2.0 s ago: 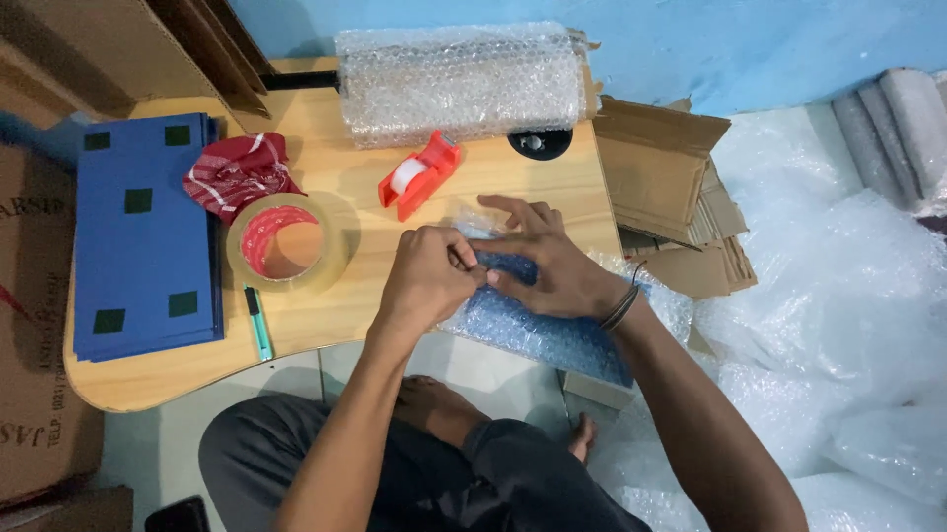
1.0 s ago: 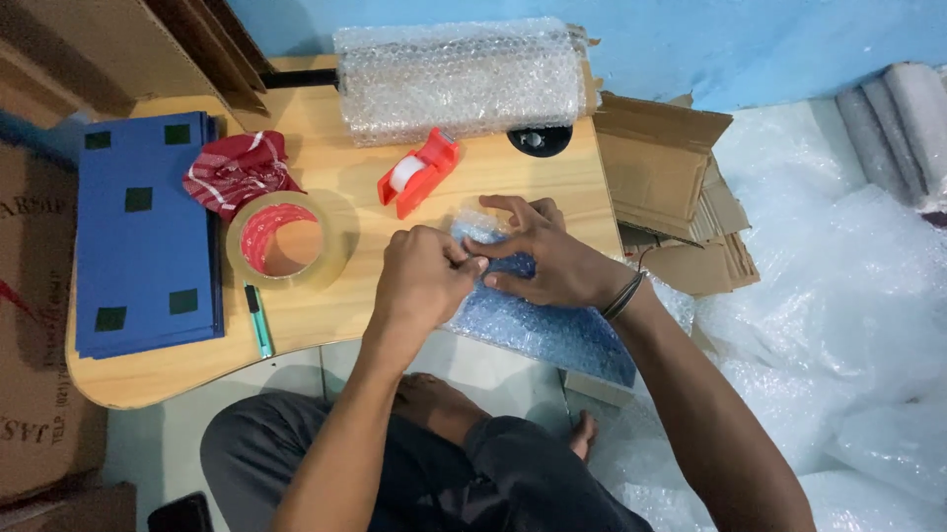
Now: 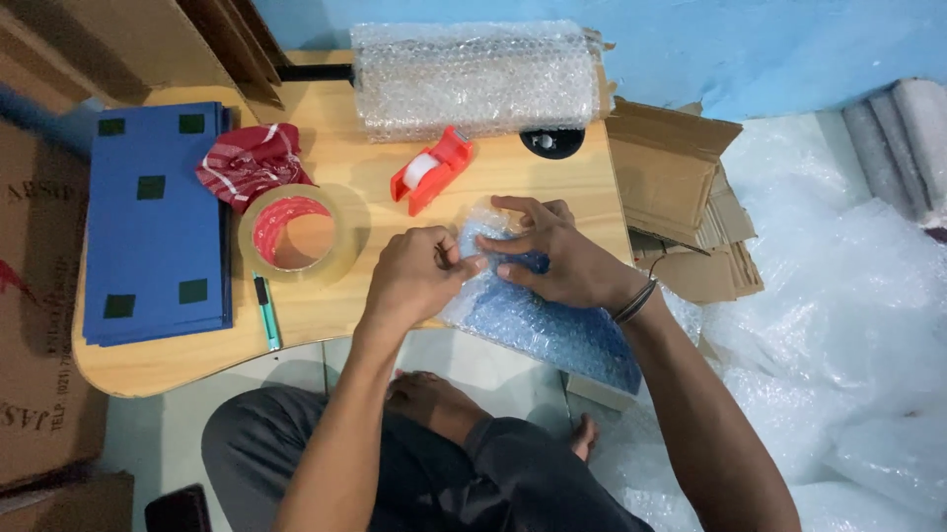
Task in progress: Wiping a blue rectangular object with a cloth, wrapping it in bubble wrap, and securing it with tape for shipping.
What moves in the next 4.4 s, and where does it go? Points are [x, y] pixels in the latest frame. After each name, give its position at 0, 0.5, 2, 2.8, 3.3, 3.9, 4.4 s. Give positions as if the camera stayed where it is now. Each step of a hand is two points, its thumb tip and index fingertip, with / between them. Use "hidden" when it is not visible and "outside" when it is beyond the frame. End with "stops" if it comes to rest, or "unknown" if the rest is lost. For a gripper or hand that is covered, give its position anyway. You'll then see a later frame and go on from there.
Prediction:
blue rectangle in bubble wrap: [559, 307] [556, 307] [545, 288] [522, 275] stops
red tape dispenser: [431, 170] [431, 170] [431, 170] [431, 170] [464, 184] [463, 191] [465, 196]
left hand: [473, 265]/[452, 272] [483, 268]/[455, 270] [464, 311]/[441, 294] [460, 202]/[397, 134] [460, 209]/[460, 165] [449, 217]/[459, 172] [454, 217]/[464, 178]
right hand: [500, 269]/[478, 244] [510, 259]/[477, 240] [647, 325]/[683, 305] [660, 298]/[698, 282] [525, 211]/[516, 175] [488, 210]/[489, 186] [499, 206]/[503, 203]

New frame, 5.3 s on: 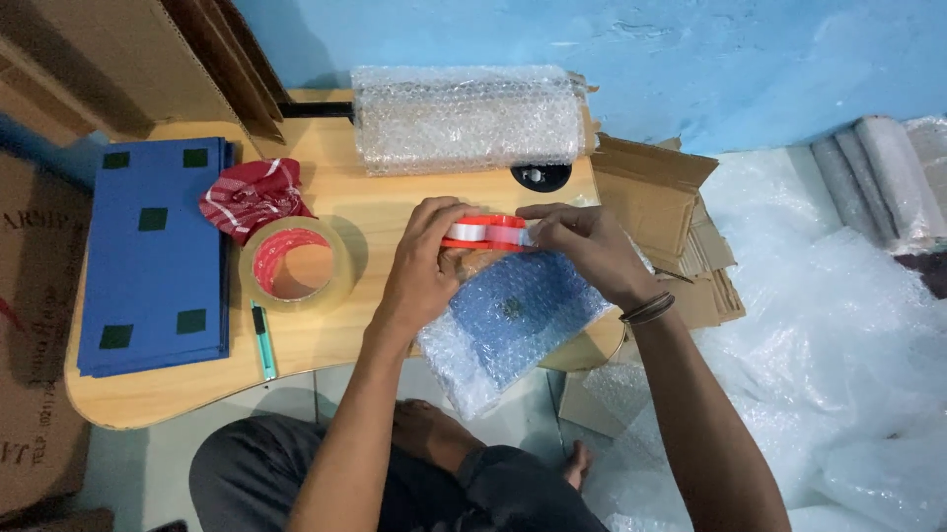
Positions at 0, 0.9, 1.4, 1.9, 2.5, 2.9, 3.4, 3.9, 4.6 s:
red tape dispenser: [485, 233] [481, 230] [481, 233] [445, 209] [435, 203] stops
piece of clear tape: hidden hidden hidden [530, 226] [561, 231] [548, 254] [546, 252] [563, 268] [561, 267]
left hand: [464, 244]/[477, 212] [472, 246]/[473, 208] [472, 246]/[473, 209] [449, 226]/[431, 189] [451, 230]/[409, 183] [537, 256]/[547, 247] [548, 261]/[551, 261] [568, 294]/[562, 278] [569, 298]/[561, 279]
right hand: [530, 233]/[526, 247] [529, 231]/[528, 243] [526, 229]/[525, 243] [552, 210]/[552, 242] [555, 242]/[553, 225] [556, 271]/[551, 250] [660, 257]/[643, 290] [612, 271]/[625, 283] [591, 249]/[630, 216]

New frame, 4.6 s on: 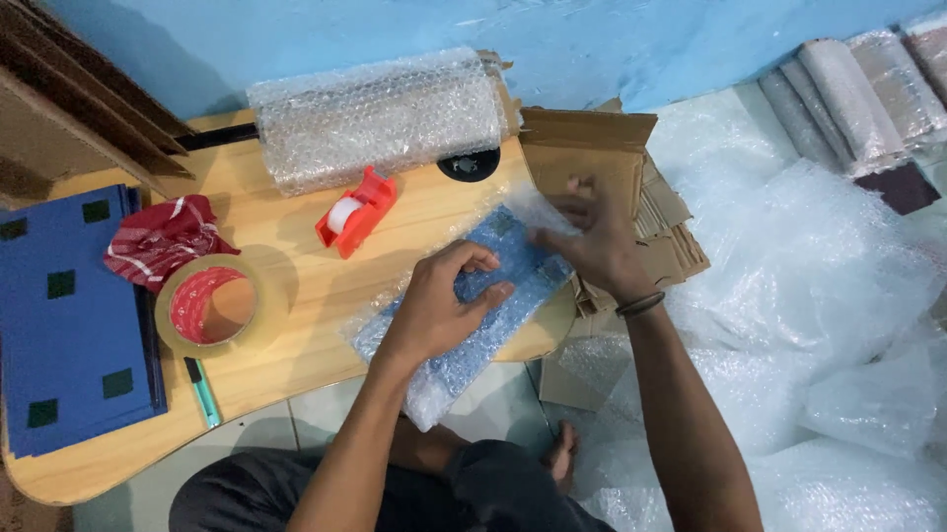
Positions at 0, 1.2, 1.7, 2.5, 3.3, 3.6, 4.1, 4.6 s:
blue rectangle in bubble wrap: [475, 299] [464, 314] [461, 319] [462, 318] [462, 320] [459, 315] [460, 317] [451, 314]
piece of clear tape: [494, 262] [489, 248] [522, 206] [522, 215] [512, 206] [505, 200] [504, 211] [530, 237]
left hand: [506, 292]/[496, 273] [497, 260]/[485, 259] [528, 215]/[525, 206] [529, 236]/[517, 214] [521, 229]/[509, 213] [505, 221]/[504, 215] [508, 216]/[507, 212] [523, 238]/[525, 250]
right hand: [527, 235]/[564, 194] [533, 282]/[522, 233] [521, 301]/[512, 257] [551, 284]/[544, 231] [553, 284]/[524, 181] [553, 284]/[525, 184] [549, 293]/[511, 214] [549, 301]/[503, 219]

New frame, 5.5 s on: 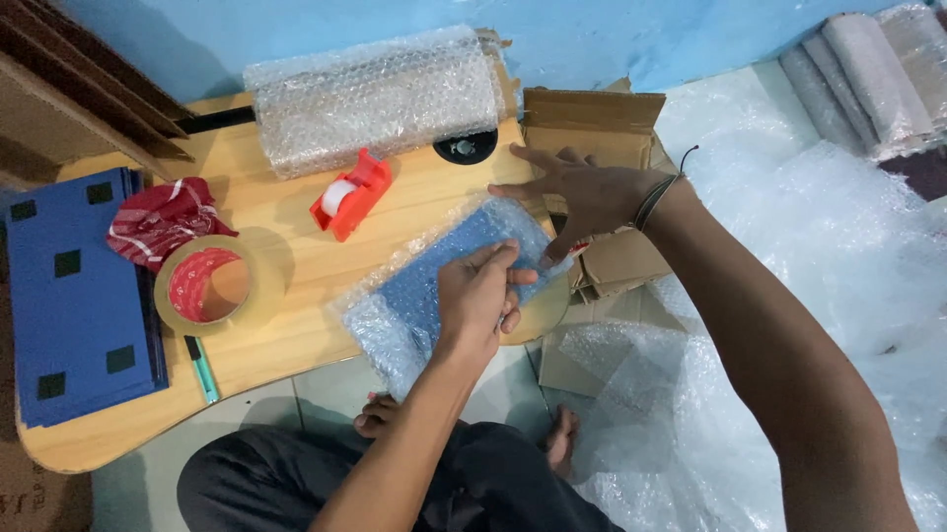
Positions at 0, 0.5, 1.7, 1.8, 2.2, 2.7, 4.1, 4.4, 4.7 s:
piece of clear tape: [522, 256] [525, 255] [515, 234] [514, 233] [513, 232] [512, 234] hidden hidden hidden
left hand: [511, 246]/[507, 247] [513, 245]/[512, 250] [490, 237]/[506, 263] [492, 238]/[501, 265] [490, 240]/[498, 262] [497, 247]/[475, 247] [508, 281]/[507, 245] [505, 279]/[499, 244] [504, 277]/[498, 235]
right hand: [548, 276]/[497, 196] [548, 272]/[500, 181] [547, 260]/[523, 232] [547, 261]/[524, 234] [545, 254]/[522, 228] [545, 262]/[526, 227] [546, 245]/[518, 225] [511, 232]/[527, 198] [520, 206]/[530, 191]

